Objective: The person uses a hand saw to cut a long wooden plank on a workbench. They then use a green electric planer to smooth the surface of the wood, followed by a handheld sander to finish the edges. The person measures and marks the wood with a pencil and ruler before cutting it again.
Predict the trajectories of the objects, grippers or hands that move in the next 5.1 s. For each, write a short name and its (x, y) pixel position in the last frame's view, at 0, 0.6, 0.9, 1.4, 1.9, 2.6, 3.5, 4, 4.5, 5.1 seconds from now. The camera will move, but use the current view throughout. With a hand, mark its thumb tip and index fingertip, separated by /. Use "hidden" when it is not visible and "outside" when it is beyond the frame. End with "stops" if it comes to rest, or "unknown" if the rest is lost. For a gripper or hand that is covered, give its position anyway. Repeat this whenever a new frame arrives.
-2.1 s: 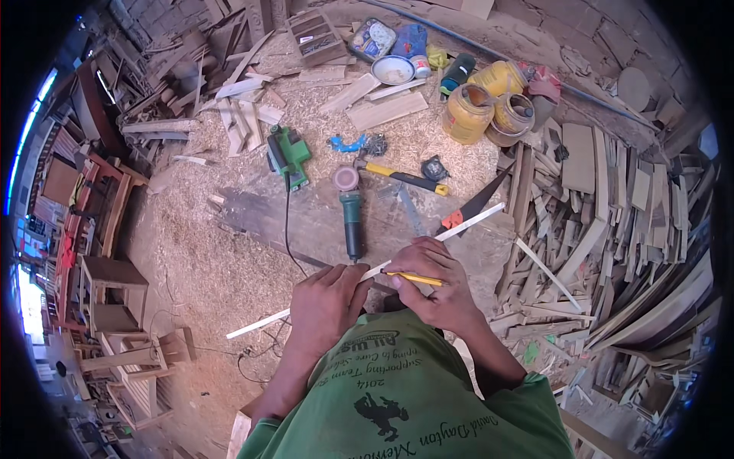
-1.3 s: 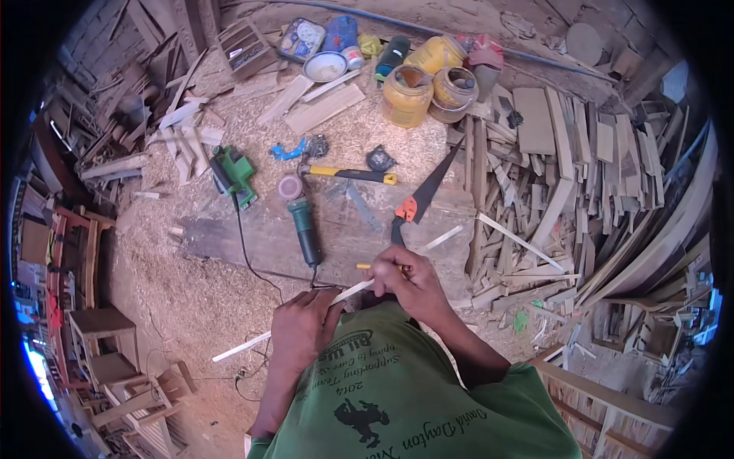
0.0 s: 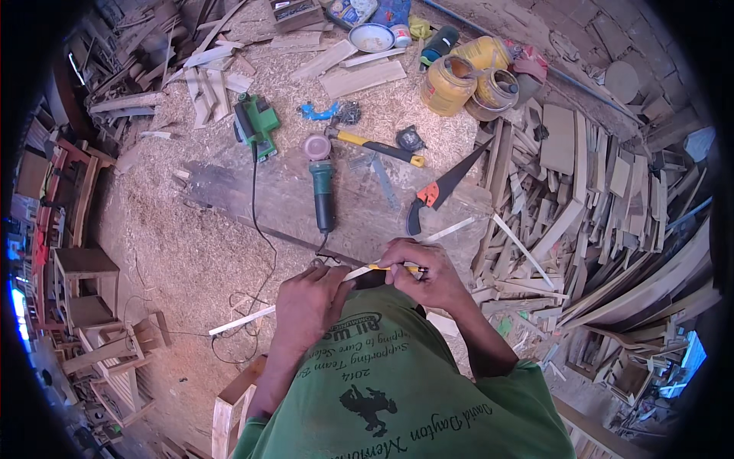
long thin wooden strip: (347, 277) (354, 273) (358, 269) (364, 265) (395, 256) (399, 246) stops
yellow pencil: (396, 269) (404, 266) (407, 264) (387, 243) (425, 253) hidden (422, 261) (441, 241) hidden hidden
green electric planer: (256, 125) (256, 125) (256, 125) (256, 125) (256, 125) (246, 127) (223, 103) (217, 107) stops
flat pale wooden board: (365, 78) (365, 78) (365, 78) (365, 78) (365, 78) (365, 78) (365, 78) (374, 82) (294, 48) (289, 59)
left hand: (350, 286)/(344, 276) (357, 281)/(350, 272) (359, 278)/(354, 269) (368, 270)/(368, 258) (273, 191)/(271, 186) (239, 120)/(231, 113) (229, 100)/(207, 86) (353, 101)/(353, 77) (287, 72)/(276, 51) (355, 99)/(347, 76)
right hand: (392, 273)/(386, 267) (404, 268)/(395, 263) (408, 265)/(398, 260) (390, 272)/(385, 256) (420, 267)/(420, 261) (429, 279)/(429, 267) (409, 270)/(420, 253) (415, 249)/(431, 239) (403, 226)/(429, 228) (411, 231)/(427, 229)

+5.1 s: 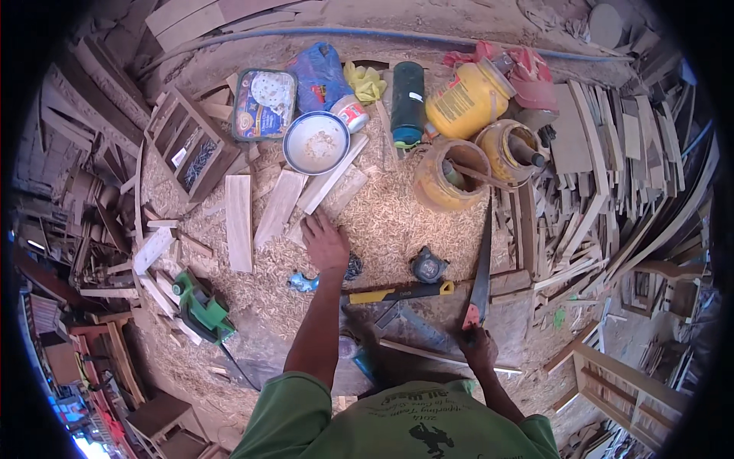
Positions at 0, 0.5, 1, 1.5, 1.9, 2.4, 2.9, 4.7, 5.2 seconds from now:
yellow pencil: hidden hidden hidden (473, 342) (470, 301) (476, 297) (488, 331) hidden (488, 359)
hand saw with orange and black handle: (479, 293) (479, 293) (472, 292) (465, 304) (438, 281) (458, 268) stops
teal handheld disc sander: (358, 357) (358, 357) (358, 357) (358, 357) (358, 357) (344, 349) (335, 343) hidden (276, 375)
short wooden stick: (162, 224) (162, 224) hidden hidden hidden hidden hidden (152, 231) (417, 344)
left hand: (341, 229)/(315, 207) (318, 249)/(298, 222) (267, 274)/(267, 258) (279, 321)/(262, 304) (345, 358)/(325, 347) (357, 351)/(339, 344) (339, 363)/(317, 361) (183, 233)/(180, 225) (373, 368)/(374, 364)
right hand: (459, 340)/(473, 329) (459, 341)/(470, 328) (455, 340)/(466, 330) (456, 359)/(469, 347) (469, 318)/(470, 310) (471, 316)/(475, 303) (478, 347)/(486, 332) (492, 309)/(508, 290) (462, 372)/(478, 349)

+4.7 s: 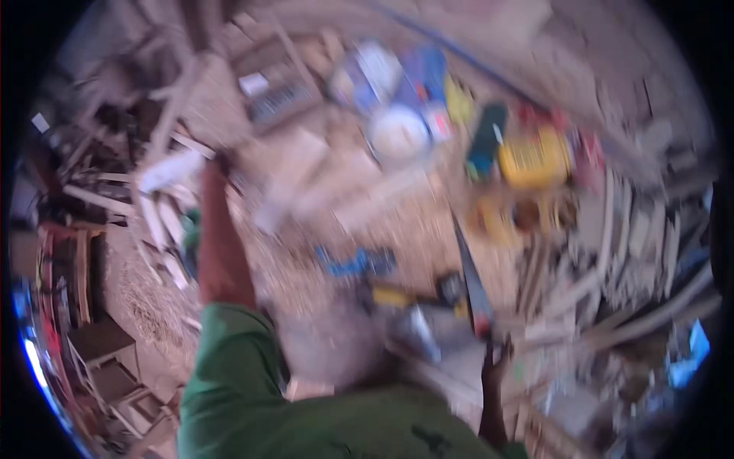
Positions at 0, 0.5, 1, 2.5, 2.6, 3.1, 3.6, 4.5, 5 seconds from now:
long thin wooden strip: (438, 377) (438, 377) (438, 377) (400, 353) (397, 356) (411, 373) stops
yellow pencil: hidden (483, 386) (448, 415) (448, 419) (443, 416) (446, 401) (479, 377) stops
short wooden stick: (197, 148) (427, 343) (417, 415) (458, 398) (454, 395) (441, 378) (440, 366) stops
left hand: (221, 165)/(221, 155) (376, 366)/(377, 363) (402, 413)/(394, 412) (369, 353)/(374, 345) (368, 357)/(372, 348) (429, 388)/(436, 377) (437, 367)/(453, 363) (442, 375)/(452, 365) (442, 376)/(452, 365)
right hand: (490, 347)/(508, 335) (456, 392)/(480, 375) (433, 428)/(441, 419) (441, 417)/(445, 410) (436, 413)/(440, 406) (432, 404)/(442, 395) (464, 380)/(470, 374) stops

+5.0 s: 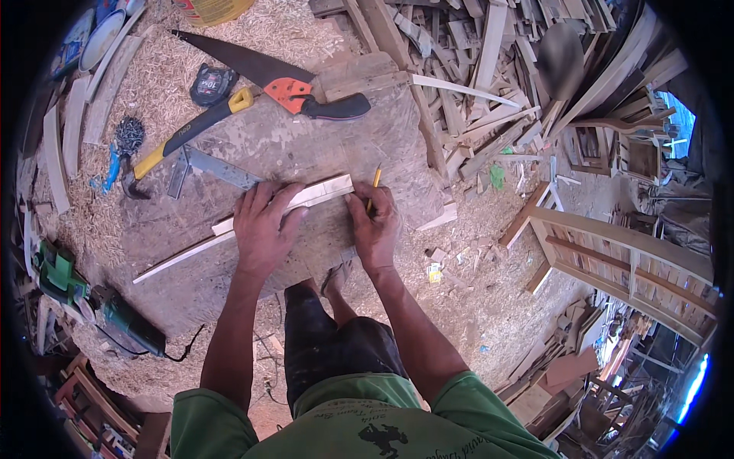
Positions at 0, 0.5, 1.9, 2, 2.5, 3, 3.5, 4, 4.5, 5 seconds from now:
yellow pencil: (374, 187) (373, 188) (390, 205) (385, 206) (386, 222) (353, 218) (353, 219) (349, 239) (378, 262) (401, 281)
metal try square: (210, 165) (210, 165) (210, 165) (210, 165) (210, 165) (210, 165) (210, 165) (210, 165) (210, 165) (304, 218)
left hand: (301, 213)/(297, 186) (301, 215)/(296, 188) (304, 215)/(297, 188) (304, 215)/(297, 188) (304, 214)/(298, 187) (302, 215)/(298, 187) (303, 215)/(298, 187) (305, 216)/(300, 185) (191, 179)/(175, 160) (266, 212)/(268, 186)
right hand: (351, 199)/(356, 190) (350, 200)/(356, 190) (376, 193)/(372, 178) (372, 193)/(367, 179) (362, 207)/(360, 191) (344, 218)/(339, 200) (344, 221)/(338, 201) (340, 235)/(334, 217) (360, 292)/(359, 284) (391, 279)/(391, 273)

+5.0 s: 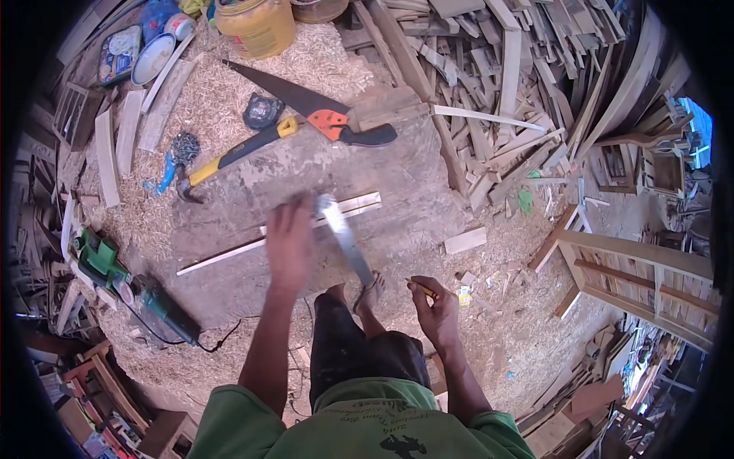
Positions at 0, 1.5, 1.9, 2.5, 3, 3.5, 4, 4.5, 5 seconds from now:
long thin wooden strip: (275, 240) (275, 240) (275, 240) (277, 258) (352, 393) (372, 440) (369, 447) (366, 443) (365, 442)
yellow pencil: (423, 289) hidden (388, 243) (402, 221) (369, 364) (353, 424) hidden hidden hidden
metal try square: (339, 229) (356, 230) (360, 234) (289, 179) stops
left hand: (307, 222)/(309, 200) (338, 225)/(338, 199) (346, 229)/(343, 203) (290, 258)/(283, 243) (361, 393)/(344, 387) (377, 436)/(371, 433) (372, 446)/(365, 445) (366, 441)/(359, 440) (361, 442)/(356, 441)
right hand: (414, 287)/(415, 282) (392, 244)/(383, 226) (396, 259)/(385, 239) (412, 245)/(397, 226) (370, 345)/(357, 339) (373, 425)/(358, 424) (412, 384)/(403, 367) (420, 399)/(416, 382) (420, 404)/(417, 388)

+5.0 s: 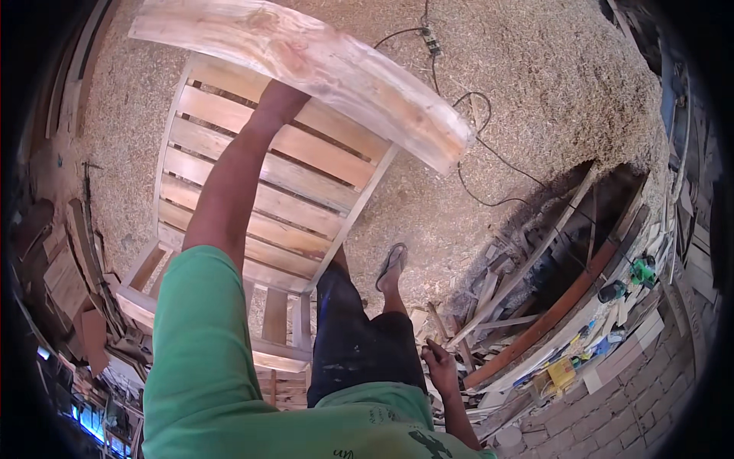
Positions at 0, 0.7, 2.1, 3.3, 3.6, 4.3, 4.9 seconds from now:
long thin wooden strip: (463, 395) (463, 395) (463, 395) (453, 417) (471, 427) (502, 414) (519, 410)
left hand: (312, 88)/(314, 75) (299, 82)/(305, 70) (528, 341)/(530, 338) (496, 398)/(496, 397) (527, 407)/(524, 404) (568, 388)/(569, 384) (555, 394)/(552, 394)
right hand: (425, 352)/(429, 345) (433, 347)/(435, 338) (454, 365)/(450, 364) (401, 374)/(397, 368) (429, 418)/(432, 413) (476, 429)/(477, 426) (501, 432)/(501, 423)

